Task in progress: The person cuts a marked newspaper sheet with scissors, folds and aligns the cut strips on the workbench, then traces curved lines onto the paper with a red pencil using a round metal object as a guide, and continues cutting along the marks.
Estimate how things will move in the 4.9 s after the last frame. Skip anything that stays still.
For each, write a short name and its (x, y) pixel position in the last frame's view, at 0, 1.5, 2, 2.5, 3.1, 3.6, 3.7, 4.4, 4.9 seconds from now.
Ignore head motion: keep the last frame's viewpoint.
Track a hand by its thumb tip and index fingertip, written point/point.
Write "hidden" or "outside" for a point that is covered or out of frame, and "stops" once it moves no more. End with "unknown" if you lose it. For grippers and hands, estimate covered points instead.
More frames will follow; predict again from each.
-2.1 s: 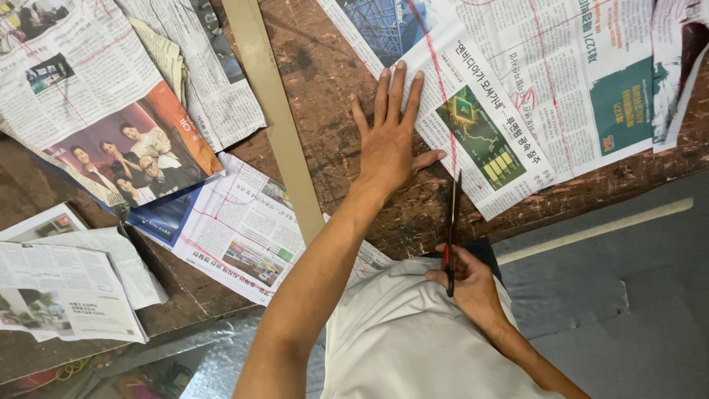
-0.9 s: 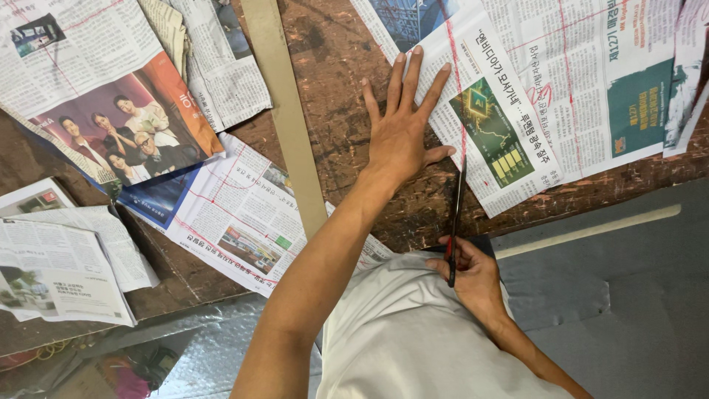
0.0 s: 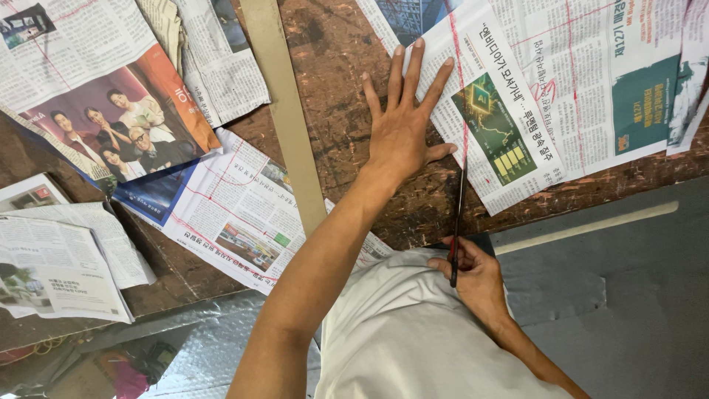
scissors with red and black handles: (458, 224) (458, 217) (458, 210) (459, 206) (456, 205) (463, 194) (464, 193) (467, 180) (468, 162)
newspaper strip with green picture: (477, 75) (479, 62) (480, 58) (481, 54) (476, 56) (484, 50) (484, 48) (483, 41) (479, 35)
left hand: (452, 156)/(451, 64) (452, 152)/(453, 49) (452, 149)/(453, 46) (453, 147)/(453, 43) (449, 146)/(449, 44) (455, 141)/(457, 38) (455, 140)/(457, 37) (457, 138)/(459, 31) (455, 136)/(455, 26)
right hand: (431, 265)/(444, 245) (430, 255)/(444, 238) (431, 249)/(444, 232) (432, 245)/(443, 227) (429, 243)/(441, 224) (437, 233)/(448, 215) (436, 232)/(448, 215) (441, 220)/(453, 203) (441, 210)/(453, 192)

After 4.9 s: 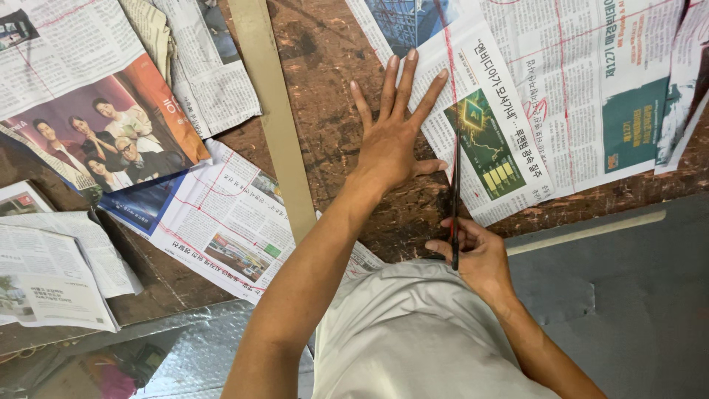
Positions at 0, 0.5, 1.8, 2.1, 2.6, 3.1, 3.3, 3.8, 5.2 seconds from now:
scissors with red and black handles: (455, 199) (458, 185) (463, 124) (463, 112) (456, 203) (438, 222) (437, 219) (441, 208) (434, 173)
newspaper strip with green picture: (466, 84) (465, 81) (466, 62) (467, 53) (462, 114) (444, 137) (444, 136) (451, 132) (443, 127)
left hand: (442, 175)/(444, 75) (441, 175)/(443, 73) (446, 169)/(428, 52) (443, 162)/(429, 44) (441, 229)/(427, 133) (405, 182)/(407, 129) (403, 183)/(406, 111) (411, 180)/(413, 106) (401, 178)/(388, 91)
right hand: (429, 246)/(440, 227) (433, 231)/(444, 212) (439, 173)/(449, 159) (440, 164)/(450, 147) (436, 250)/(441, 227) (415, 271)/(424, 250) (413, 266)/(423, 244) (416, 255)/(428, 236) (413, 224)/(423, 206)

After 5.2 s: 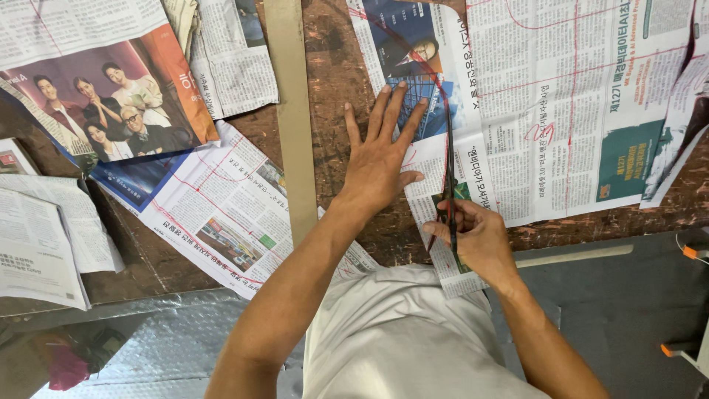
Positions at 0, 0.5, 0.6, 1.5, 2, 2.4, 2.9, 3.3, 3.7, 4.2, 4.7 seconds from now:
scissors with red and black handles: (451, 183) (451, 171) (454, 167) (449, 144) (446, 138) (443, 133) (437, 123) (423, 104) (414, 94) (405, 79) (391, 68)
newspaper strip with green picture: (465, 142) (464, 140) (466, 136) (456, 137) (450, 142) (447, 142) (442, 139) (433, 128) (429, 124) (428, 119) (426, 119)
left hand: (419, 184)/(423, 102) (417, 184)/(419, 101) (418, 182)/(419, 98) (409, 181)/(408, 95) (403, 184)/(401, 97) (397, 141)/(388, 90) (375, 122)/(351, 12) (366, 118)/outside (366, 119)/outside (367, 116)/outside (363, 78)/outside
right hand: (427, 227)/(436, 212) (430, 221)/(438, 206) (434, 220)/(442, 202) (445, 202)/(450, 184) (452, 197)/(453, 173) (453, 194)/(455, 171) (453, 185)/(453, 161) (447, 168)/(446, 145) (437, 156)/(438, 136) (430, 141)/(430, 120) (420, 130)/(420, 110)

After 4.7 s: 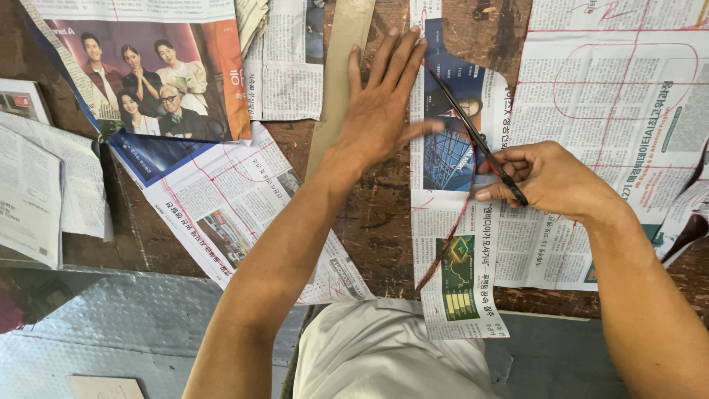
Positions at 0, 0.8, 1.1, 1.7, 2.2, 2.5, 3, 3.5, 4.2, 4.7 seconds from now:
scissors with red and black handles: (481, 144) (480, 136) (472, 127) (463, 122) (609, 234) (642, 250) (634, 261) (636, 267) stops
newspaper strip with green picture: (487, 188) (488, 186) (483, 186) (482, 191) (507, 236) (539, 275) (514, 218) (419, 200) outside outside
left hand: (434, 132)/(423, 38) (425, 108)/(408, 4) (421, 109)/(401, 1) (421, 115)/(405, 14) (453, 163)/(502, 103) (526, 176)/(600, 117) (426, 113)/(384, 69) (340, 363)/(344, 331) outside outside
right hand: (481, 199)/(481, 177) (478, 186)/(480, 166) (469, 176)/(473, 153) (463, 177)/(470, 158) (593, 319)/(612, 297) (640, 341)/(694, 324) outside/(708, 373) (411, 354)/(437, 310) outside/(335, 390) (416, 335)/(449, 296)

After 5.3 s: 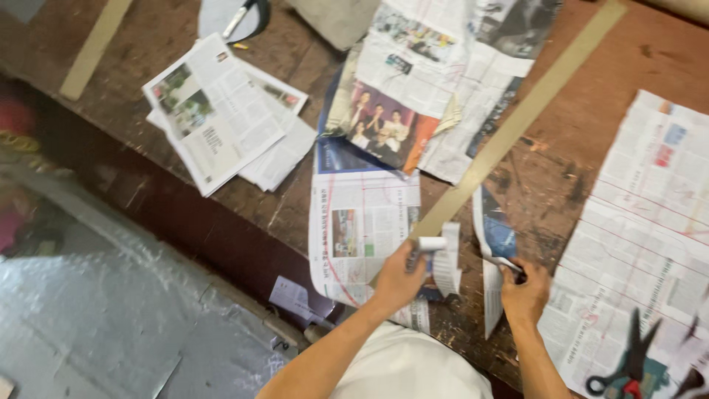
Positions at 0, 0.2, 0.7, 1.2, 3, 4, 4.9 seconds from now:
scissors with red and black handles: (633, 361) (633, 361) (633, 361) (633, 361) (633, 361) (656, 359) (700, 393)
newspaper strip with green picture: (439, 257) (446, 259) (488, 246) (544, 249) outside outside outside
curved newspaper piece with blue picture: (495, 253) (500, 248) (495, 280) (548, 252) outside outside outside
rectangular newspaper sheet with red grid lines: (640, 244) (640, 244) (640, 244) (640, 244) (662, 229) (655, 236) (603, 226)
left hand: (425, 257)/(422, 246) (431, 247)/(429, 237) (510, 231)/(506, 225) (579, 242)/(577, 217) (653, 236)/(631, 222) (630, 258)/(614, 249) (576, 245)/(564, 231)
right hand: (501, 268)/(514, 260) (524, 264)/(527, 255) (531, 300)/(530, 282) (608, 285)/(628, 259) outside outside outside

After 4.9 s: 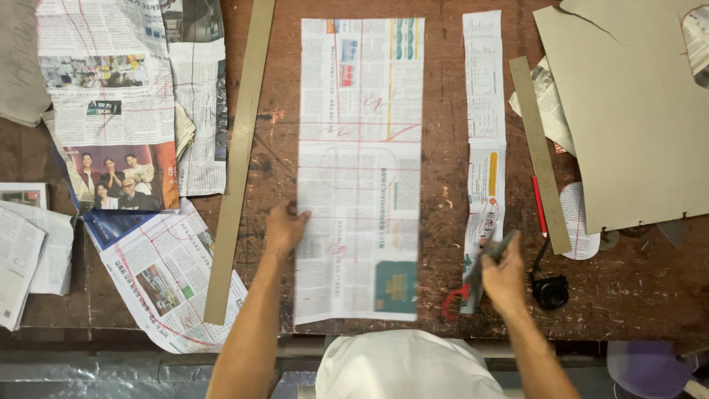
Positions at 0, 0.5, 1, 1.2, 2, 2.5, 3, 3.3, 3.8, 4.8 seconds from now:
scissors with red and black handles: (474, 275) (514, 242) stops
rectangular newspaper sheet with red grid lines: (359, 164) (342, 167) (343, 156) (343, 155) (287, 118) (265, 209) (323, 220) (338, 229) (351, 231) (334, 230)
narrow newspaper strip with yellow bar: (485, 161) (485, 161) (474, 72) outside outside outside hidden hidden hidden hidden
left hand: (308, 213)/(297, 202) (294, 210)/(275, 197) (295, 198)/(281, 191) (294, 197)/(280, 189) (227, 133)/(242, 111) (187, 255)/(201, 226) (199, 269)/(210, 248) (197, 263)/(209, 243) (186, 277)/(197, 258) (176, 230)/(173, 243)
right hand: (482, 256)/(516, 230) (502, 194)/(518, 154) (502, 40)/(498, 31) outside (413, 22)/outside (389, 61)/(387, 41) (455, 278)/(442, 265) (478, 299)/(462, 281) (490, 296)/(478, 277) (459, 254)/(464, 248)

